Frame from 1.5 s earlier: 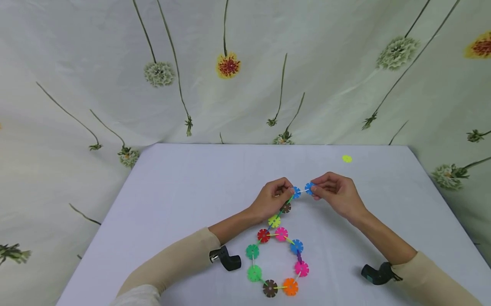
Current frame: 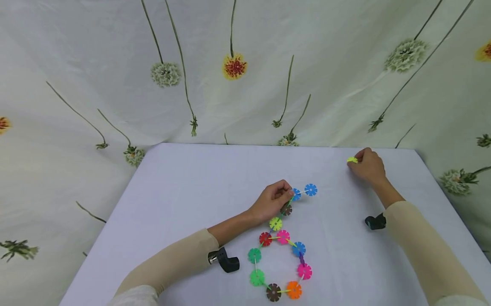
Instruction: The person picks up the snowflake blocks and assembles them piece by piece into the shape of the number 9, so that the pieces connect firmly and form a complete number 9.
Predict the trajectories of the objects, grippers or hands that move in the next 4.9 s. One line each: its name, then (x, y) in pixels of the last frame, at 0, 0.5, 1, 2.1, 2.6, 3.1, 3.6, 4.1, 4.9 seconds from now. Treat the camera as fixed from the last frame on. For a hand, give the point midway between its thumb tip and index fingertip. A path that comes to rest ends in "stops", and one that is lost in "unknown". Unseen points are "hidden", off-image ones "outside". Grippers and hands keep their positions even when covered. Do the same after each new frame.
multicolored snowflake block ring with tail: (283, 237) (282, 236) (283, 236) (281, 239) (286, 238) (290, 237) (292, 229) (291, 220) (297, 203)
blue snowflake block: (311, 190) (309, 188) (309, 188) (309, 193) (316, 188) (321, 188) (329, 198) (338, 210) (340, 220)
yellow snowflake block: (352, 160) (341, 165) (322, 185) (318, 190) (326, 188) (330, 190) (338, 202) (348, 217) (344, 229)
left hand: (283, 194) (282, 193) (282, 194) (283, 197) (287, 195) (274, 219) (264, 223) (268, 207) (250, 179)
right hand: (344, 160) (335, 163) (313, 184) (308, 190) (293, 189) (295, 191) (304, 191) (300, 192) (294, 191)

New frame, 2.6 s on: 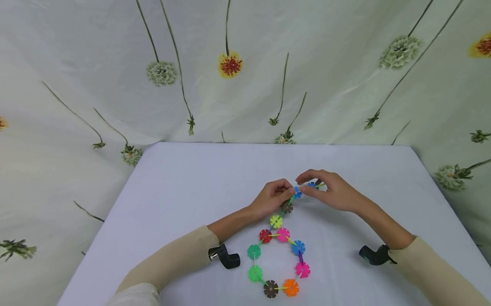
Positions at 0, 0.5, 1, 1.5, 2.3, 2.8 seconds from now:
multicolored snowflake block ring with tail: (283, 235) (287, 234) (288, 226) (287, 217) (293, 200) (298, 181)
blue snowflake block: (312, 185) (317, 185) (325, 195) (334, 207) (336, 216) (328, 217)
yellow snowflake block: (321, 184) (326, 186) (334, 199) (342, 213) (339, 225) (326, 226)
left hand: (284, 193) (271, 216) (261, 221) (264, 205) (247, 177) (248, 196)
right hand: (290, 186) (291, 189) (301, 189) (296, 190) (290, 188) (300, 172)

